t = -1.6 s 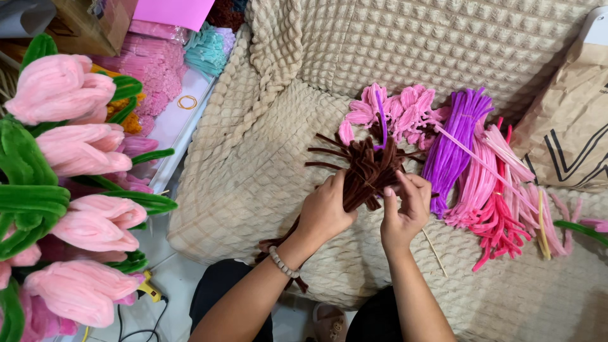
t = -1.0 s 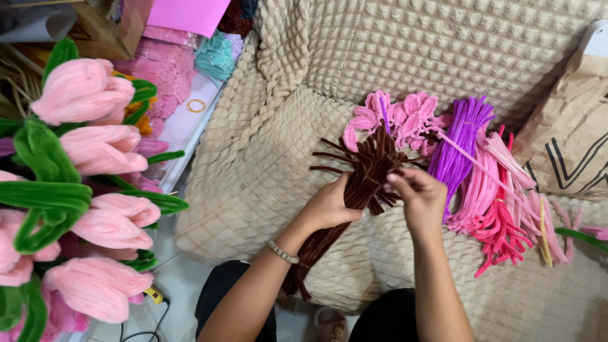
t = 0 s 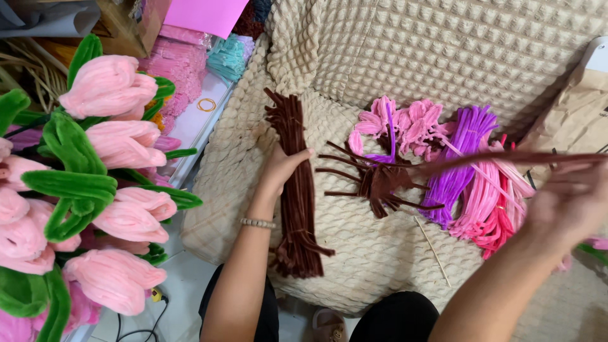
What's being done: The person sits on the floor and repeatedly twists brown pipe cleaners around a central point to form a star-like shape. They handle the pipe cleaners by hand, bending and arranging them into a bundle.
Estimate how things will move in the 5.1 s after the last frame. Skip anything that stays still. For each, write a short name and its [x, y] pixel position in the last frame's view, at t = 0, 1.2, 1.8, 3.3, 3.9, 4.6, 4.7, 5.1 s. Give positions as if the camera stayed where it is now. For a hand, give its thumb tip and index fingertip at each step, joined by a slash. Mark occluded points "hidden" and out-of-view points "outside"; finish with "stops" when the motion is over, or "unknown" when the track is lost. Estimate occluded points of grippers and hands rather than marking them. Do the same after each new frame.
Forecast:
bundle of brown pipe cleaners: [296, 188] [322, 187] stops
brown pipe cleaner: [494, 157] [347, 237] [344, 184] [358, 239] [356, 239] [344, 179] [345, 173] [347, 168]
brown pipe cleaner: [494, 160] [356, 223] [324, 210] [344, 233] [348, 226] [332, 201] [329, 199] [317, 213]
left hand: [314, 153]/[301, 140] [345, 161]/[348, 156] [311, 139]/[313, 137] [376, 176]/[379, 168] [371, 174]/[375, 165] [314, 143]/[314, 140] stops
right hand: [582, 165]/[584, 167] [359, 192]/[354, 193] [366, 207]/[360, 207] [369, 192]/[371, 182] [366, 192]/[367, 183] [354, 195]/[363, 191] [356, 194]/[365, 191] [367, 194]/[371, 195]

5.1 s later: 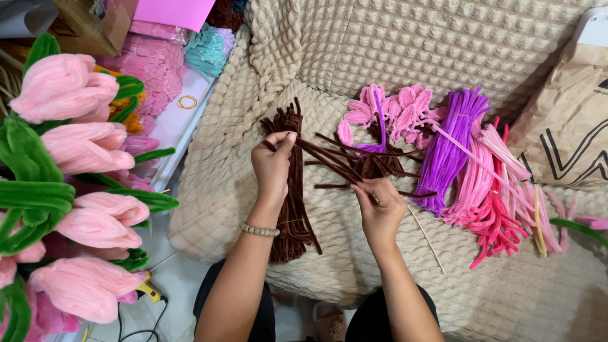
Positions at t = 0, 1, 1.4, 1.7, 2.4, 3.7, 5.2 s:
brown pipe cleaner: [331, 160] [315, 171] [338, 217] [336, 223] [360, 196] [357, 189] [344, 207]
brown pipe cleaner: [302, 207] [300, 207] [305, 222] [305, 223] [317, 237] [333, 218] [329, 198]
left hand: [293, 136]/[295, 136] [295, 131]/[295, 130] [338, 169]/[338, 167] [339, 172]/[341, 170] [359, 181]/[367, 180] [352, 178]/[360, 170] [318, 164]/[316, 143]
right hand: [353, 185]/[357, 185] [324, 223]/[334, 212] [346, 211]/[339, 204] [339, 218]/[327, 214] [353, 206]/[353, 210] [356, 201]/[355, 209] [363, 209]/[362, 202]

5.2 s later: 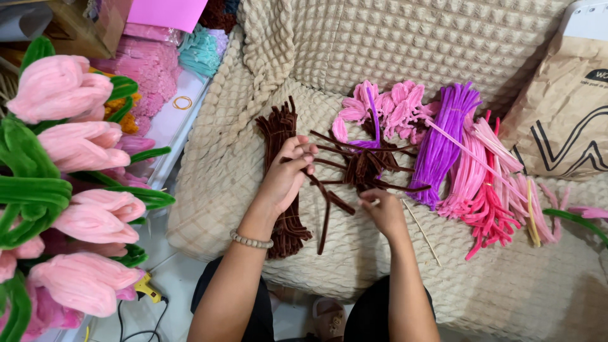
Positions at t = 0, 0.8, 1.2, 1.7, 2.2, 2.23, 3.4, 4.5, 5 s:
brown pipe cleaner: [323, 193] [326, 186] [330, 182] [342, 233] [340, 223] [340, 223] [315, 173] [309, 197] [332, 193]
left hand: [311, 159]/[308, 139] [285, 132]/[290, 123] [268, 129]/[261, 119] [343, 172]/[348, 157] [341, 171]/[348, 156] [341, 171]/[349, 156] [280, 143]/[284, 142] [302, 148]/[306, 150] [333, 166]/[340, 167]
right hand: [357, 204]/[357, 197] [338, 207]/[331, 197] [369, 202]/[363, 193] [352, 193]/[359, 177] [347, 194]/[344, 184] [346, 194]/[344, 184] [337, 196]/[339, 195] [340, 208]/[337, 202] [330, 210]/[325, 209]

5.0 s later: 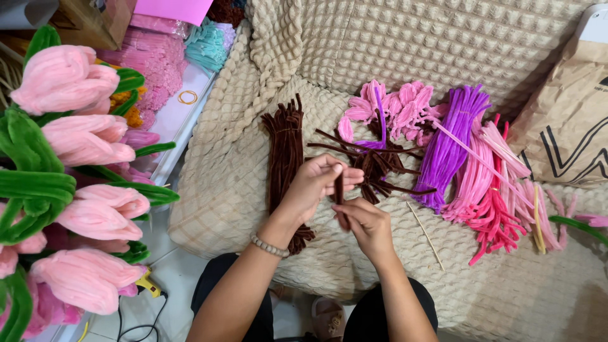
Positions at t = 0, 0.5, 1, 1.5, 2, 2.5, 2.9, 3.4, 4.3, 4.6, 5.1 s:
bundle of brown pipe cleaners: [285, 175] [285, 175] [285, 175] [285, 175] [285, 175] [285, 175] [285, 175] [285, 175] [308, 200] [330, 202] [327, 202]
brown pipe cleaner: [352, 204] [352, 204] [352, 204] [352, 204] [352, 204] [352, 204] [360, 215] [343, 183] [351, 207] stops
brown pipe cleaner: [339, 195] [367, 198] [375, 185] [377, 188] [375, 184] [371, 200] [371, 194] [352, 191] [358, 206] stops
left hand: [342, 167]/[348, 169] [365, 188]/[383, 193] [350, 172]/[359, 177] [348, 170]/[358, 175] [353, 177]/[362, 172] [352, 202]/[353, 202] [353, 213]/[356, 211] [352, 176]/[353, 186] [336, 191]/[322, 156] [338, 210]/[342, 165] [331, 214]/[337, 165]
right hand: [336, 212]/[331, 210] [354, 208]/[357, 218] [371, 196]/[374, 189] [382, 198]/[388, 195] [381, 192]/[385, 185] [360, 204]/[362, 196] [380, 193]/[379, 192] [351, 197]/[349, 181] [362, 187]/[366, 180] [396, 172]/[398, 164] [418, 173]/[414, 175]

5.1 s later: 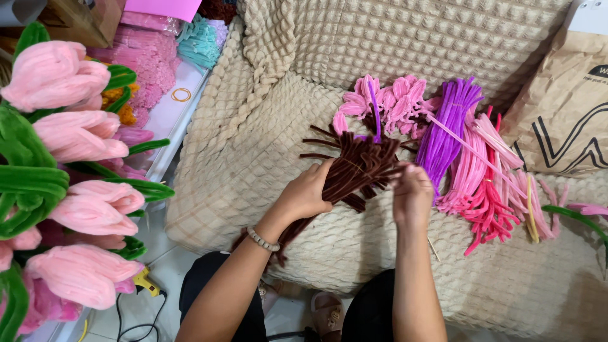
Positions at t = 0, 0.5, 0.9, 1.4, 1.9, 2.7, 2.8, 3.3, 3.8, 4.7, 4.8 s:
bundle of brown pipe cleaners: [323, 195] [280, 169] [266, 173] stops
brown pipe cleaner: [347, 200] [347, 200] [347, 200] [365, 180] [353, 168] [363, 177] [363, 176] [357, 167] [361, 170] stops
brown pipe cleaner: [355, 201] [355, 201] [355, 201] [372, 181] [360, 187] [369, 182] [369, 181] [373, 184] stops
brown pipe cleaner: [391, 172] [463, 231] [396, 238] [390, 238] [363, 227] [364, 223] [363, 223] [369, 225] stops
left hand: [328, 207]/[332, 159] [284, 169]/[270, 127] [331, 187]/[336, 171] [363, 193]/[362, 185] [353, 182]/[353, 181] [356, 180]/[364, 170] [357, 184]/[363, 171] [353, 181]/[357, 179] [356, 191]/[357, 182] [356, 186]/[359, 183] [356, 185]/[356, 182]
right hand: [413, 166]/[409, 167] [538, 215]/[530, 210] [435, 177]/[435, 166] [406, 176]/[405, 168] [368, 185]/[369, 181] [375, 178]/[376, 176] [375, 179]/[377, 176] [380, 183]/[380, 176] [379, 184]/[378, 179] stops

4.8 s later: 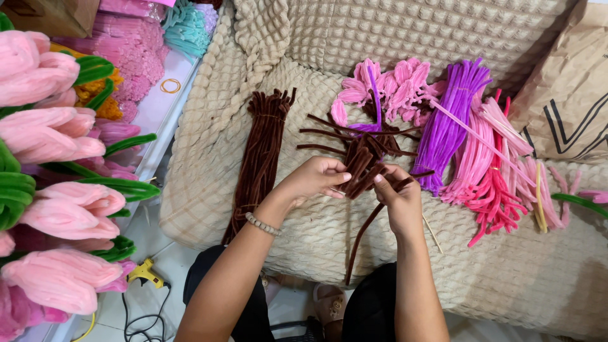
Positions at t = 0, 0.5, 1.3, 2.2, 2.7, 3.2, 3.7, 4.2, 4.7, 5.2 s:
brown pipe cleaner: [357, 165] [356, 180] [366, 196] [338, 166] [340, 163] [342, 168] [342, 167] [335, 164] stops
brown pipe cleaner: [364, 181] [364, 182] [373, 198] [361, 168] [353, 169] [357, 177] [351, 179] stops
brown pipe cleaner: [369, 219] [363, 219] [351, 257] [349, 222] [359, 237] [361, 234] [360, 237] [358, 235] [359, 237] [357, 228]
left hand: [353, 177]/[354, 174] [365, 192]/[366, 185] [362, 214]/[389, 181] [351, 163]/[354, 155] [354, 169]/[359, 158] [357, 175]/[357, 175] [357, 171]/[353, 180] [354, 165]/[359, 164] [353, 163]/[361, 153] [357, 169]/[362, 153]
right hand: [375, 176]/[374, 170] [368, 173]/[367, 169] [376, 169]/[367, 179] [372, 178]/[362, 163] [366, 177]/[367, 167] [368, 178]/[370, 176] [363, 179]/[365, 177] [358, 180]/[360, 178] [363, 180]/[364, 178] [363, 178]/[364, 175]

